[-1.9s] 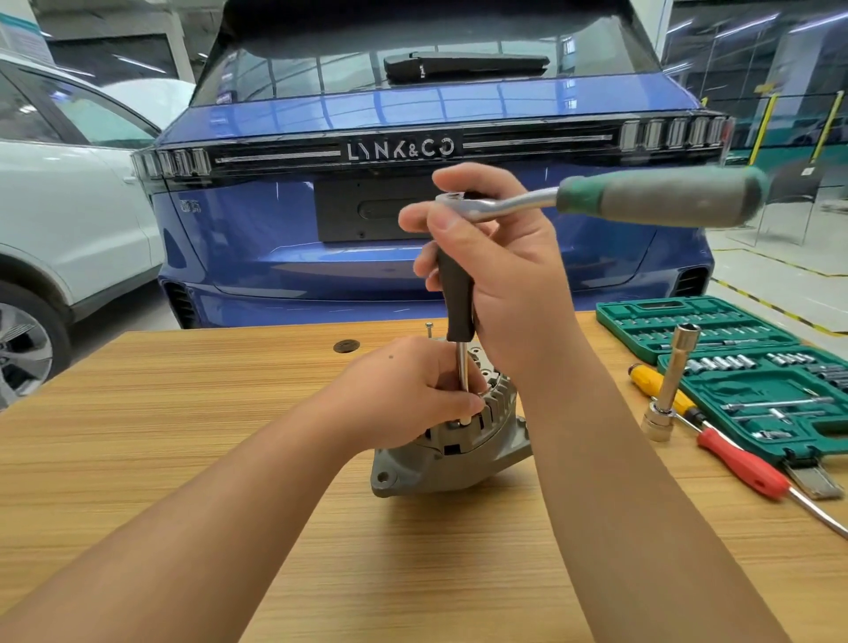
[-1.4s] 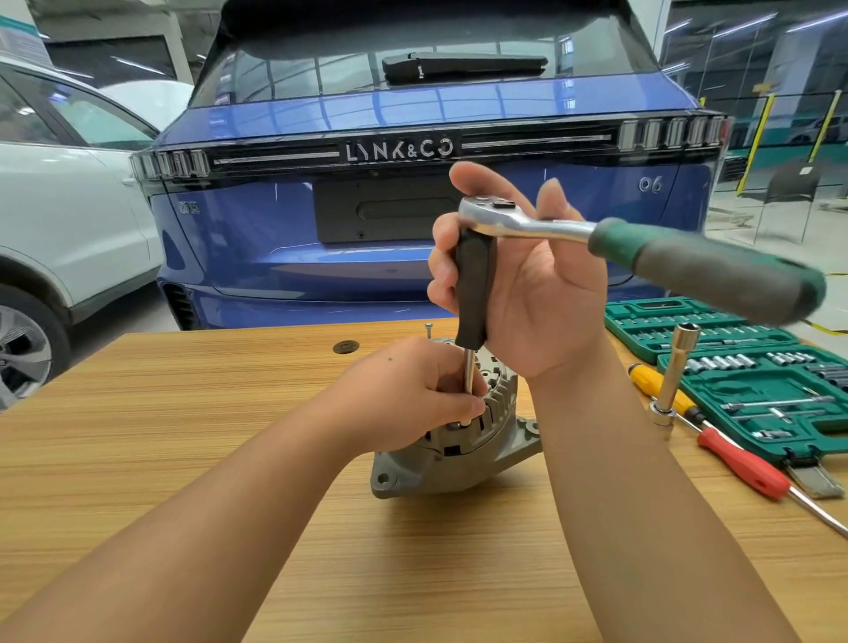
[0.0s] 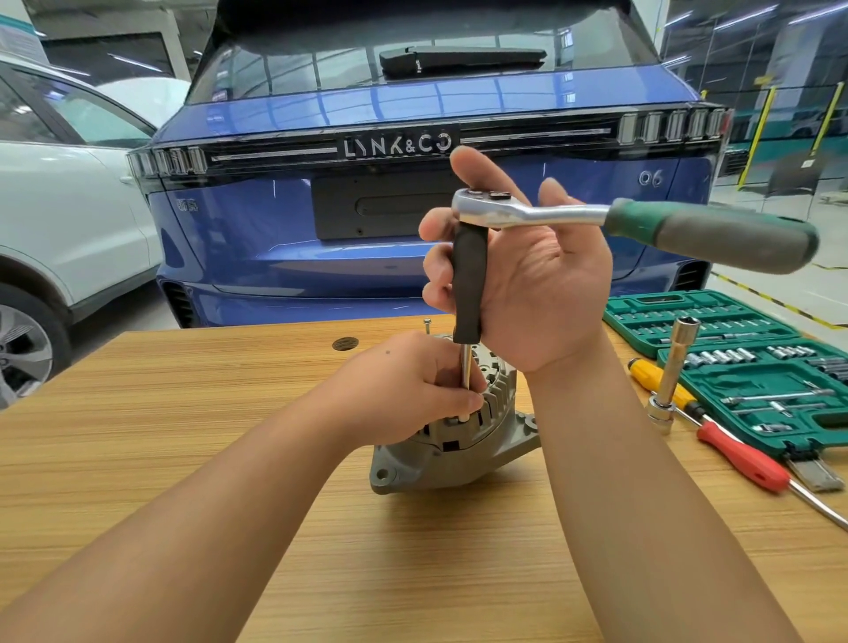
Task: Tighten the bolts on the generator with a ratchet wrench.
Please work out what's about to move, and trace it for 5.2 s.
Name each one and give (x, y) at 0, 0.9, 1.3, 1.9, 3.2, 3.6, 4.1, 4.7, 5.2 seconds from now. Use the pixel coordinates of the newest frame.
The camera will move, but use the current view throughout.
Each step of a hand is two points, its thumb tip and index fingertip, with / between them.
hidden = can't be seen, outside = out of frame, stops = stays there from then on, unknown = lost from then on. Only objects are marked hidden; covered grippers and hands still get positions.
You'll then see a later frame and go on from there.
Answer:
green-handled ratchet wrench with black socket extension: (514, 213) (465, 205) (475, 217) (484, 216) (479, 201) (479, 204) (475, 207) (480, 217) (498, 209)
right hand: (518, 193)/(433, 173) (474, 197)/(464, 186) (457, 226)/(419, 188) (466, 176)/(459, 195) (441, 180)/(477, 168) (441, 192)/(464, 191) (488, 181)/(423, 195) (502, 203)/(474, 183) (445, 205)/(490, 194)

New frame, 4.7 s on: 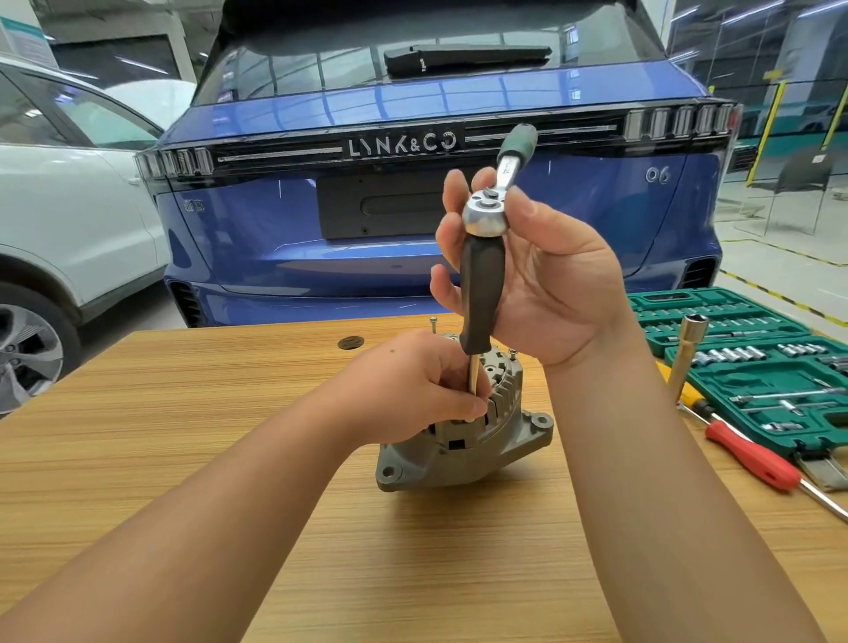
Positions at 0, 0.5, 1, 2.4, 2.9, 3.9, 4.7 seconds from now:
green-handled ratchet wrench with black socket extension: (486, 215) (504, 206) (488, 208) (502, 202) (488, 203) (471, 210) (510, 207)
left hand: (481, 402)/(486, 404) (484, 397)/(488, 397) (484, 399)/(488, 395) (490, 392)/(485, 396) (494, 387)/(492, 386) (497, 387)/(490, 390) (494, 387)/(489, 394)
right hand: (508, 200)/(479, 181) (451, 203)/(496, 192) (498, 158)/(441, 184) (468, 182)/(472, 180) (497, 166)/(452, 181) (444, 196)/(421, 214) (557, 176)/(451, 160)

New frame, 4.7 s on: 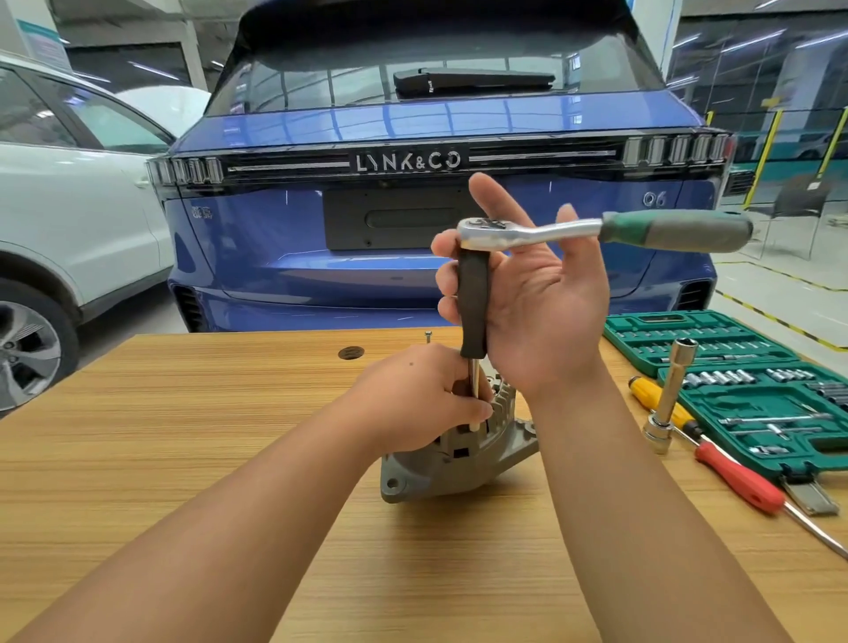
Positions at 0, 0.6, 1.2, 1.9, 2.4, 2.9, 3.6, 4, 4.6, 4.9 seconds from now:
green-handled ratchet wrench with black socket extension: (510, 236) (489, 230) (528, 244) (488, 257) (511, 230) (514, 247) (513, 237) (477, 255) (504, 249) (507, 246)
right hand: (555, 209)/(457, 191) (465, 251)/(447, 235) (550, 203)/(451, 193) (438, 266)/(431, 204) (458, 226)/(472, 246) (505, 242)/(446, 195) (444, 251)/(449, 187) (475, 220)/(424, 206) (441, 260)/(445, 206) (490, 219)/(448, 195)

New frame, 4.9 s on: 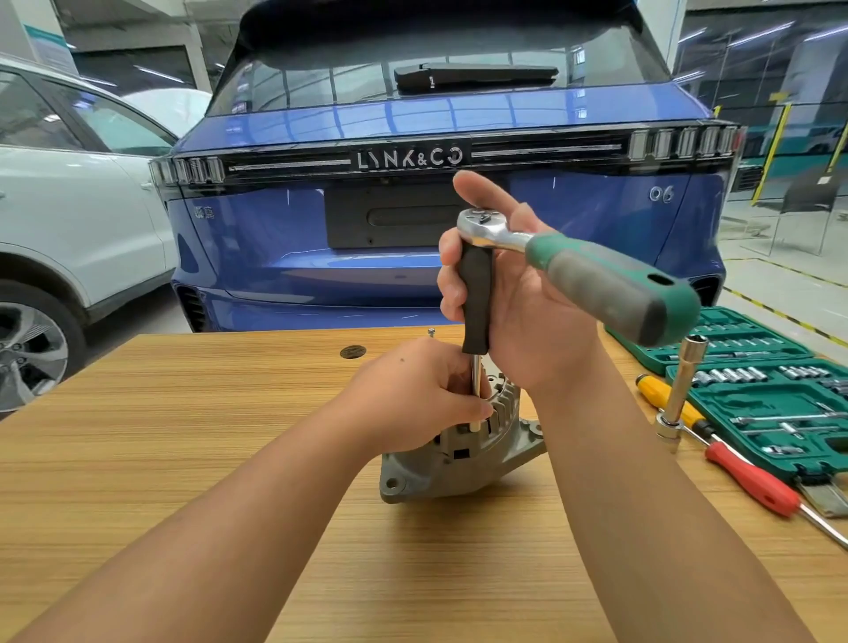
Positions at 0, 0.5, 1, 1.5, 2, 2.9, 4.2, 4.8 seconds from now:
green-handled ratchet wrench with black socket extension: (507, 237) (512, 228) (472, 243) (509, 225) (476, 241) (489, 242) (506, 222) (509, 239)
right hand: (488, 209)/(445, 185) (440, 243)/(448, 181) (475, 202)/(441, 220) (439, 245)/(446, 195) (459, 211)/(445, 210) (458, 209)/(434, 203) (452, 244)/(450, 191) (473, 194)/(421, 213)

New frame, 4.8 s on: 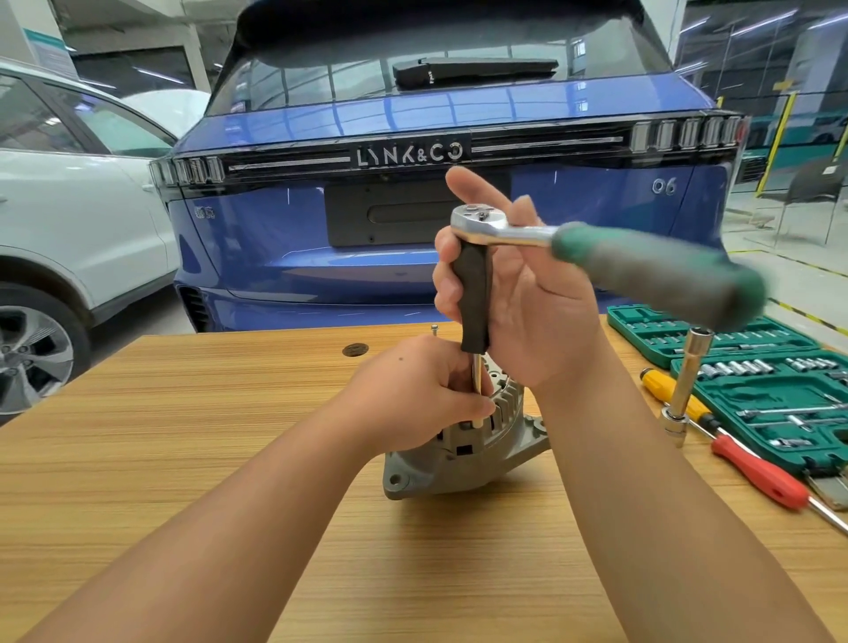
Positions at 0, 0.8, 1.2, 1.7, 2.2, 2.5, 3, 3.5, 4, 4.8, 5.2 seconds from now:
green-handled ratchet wrench with black socket extension: (510, 232) (515, 231) (460, 219) (507, 234) (479, 212) (523, 219) (516, 234) (517, 220) (510, 237) (500, 232) (501, 213)
right hand: (473, 186)/(421, 208) (487, 243)/(441, 179) (458, 208)/(449, 217) (446, 252)/(442, 183) (456, 213)/(461, 223) (458, 236)/(459, 177) (527, 198)/(433, 189) (453, 244)/(455, 180) (497, 198)/(429, 190) (473, 233)/(440, 185) (458, 228)/(463, 229)

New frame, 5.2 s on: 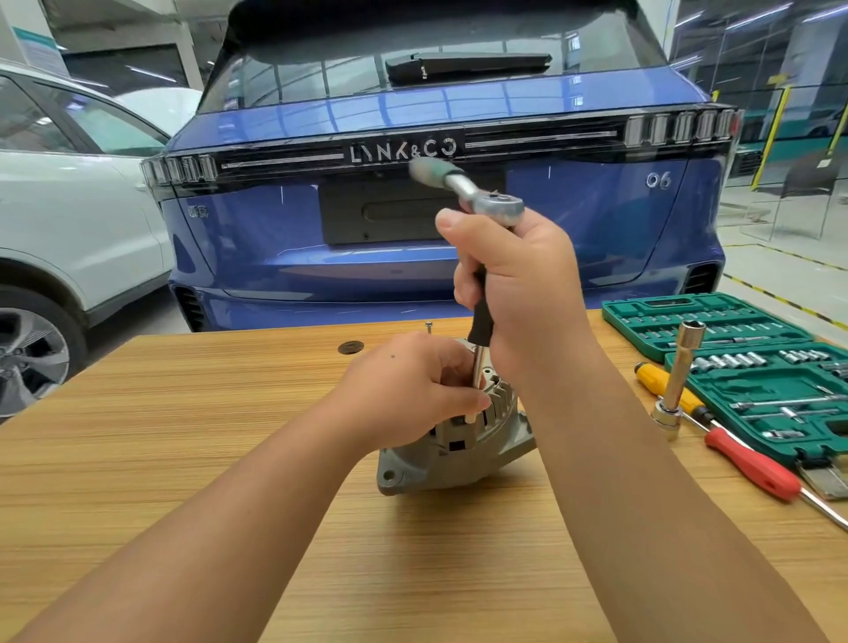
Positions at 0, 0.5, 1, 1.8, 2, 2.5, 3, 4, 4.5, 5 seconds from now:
green-handled ratchet wrench with black socket extension: (490, 207) (502, 207) (495, 221) (495, 214) (489, 217) (481, 208) (478, 218) (489, 226) (491, 209) (492, 225)
right hand: (447, 222)/(453, 224) (437, 237)/(446, 190) (509, 185)/(423, 186) (434, 239)/(433, 174) (465, 234)/(424, 169) (438, 220)/(449, 230) (432, 250)/(412, 174) (436, 250)/(421, 175) (440, 214)/(450, 235) (457, 235)/(431, 174)

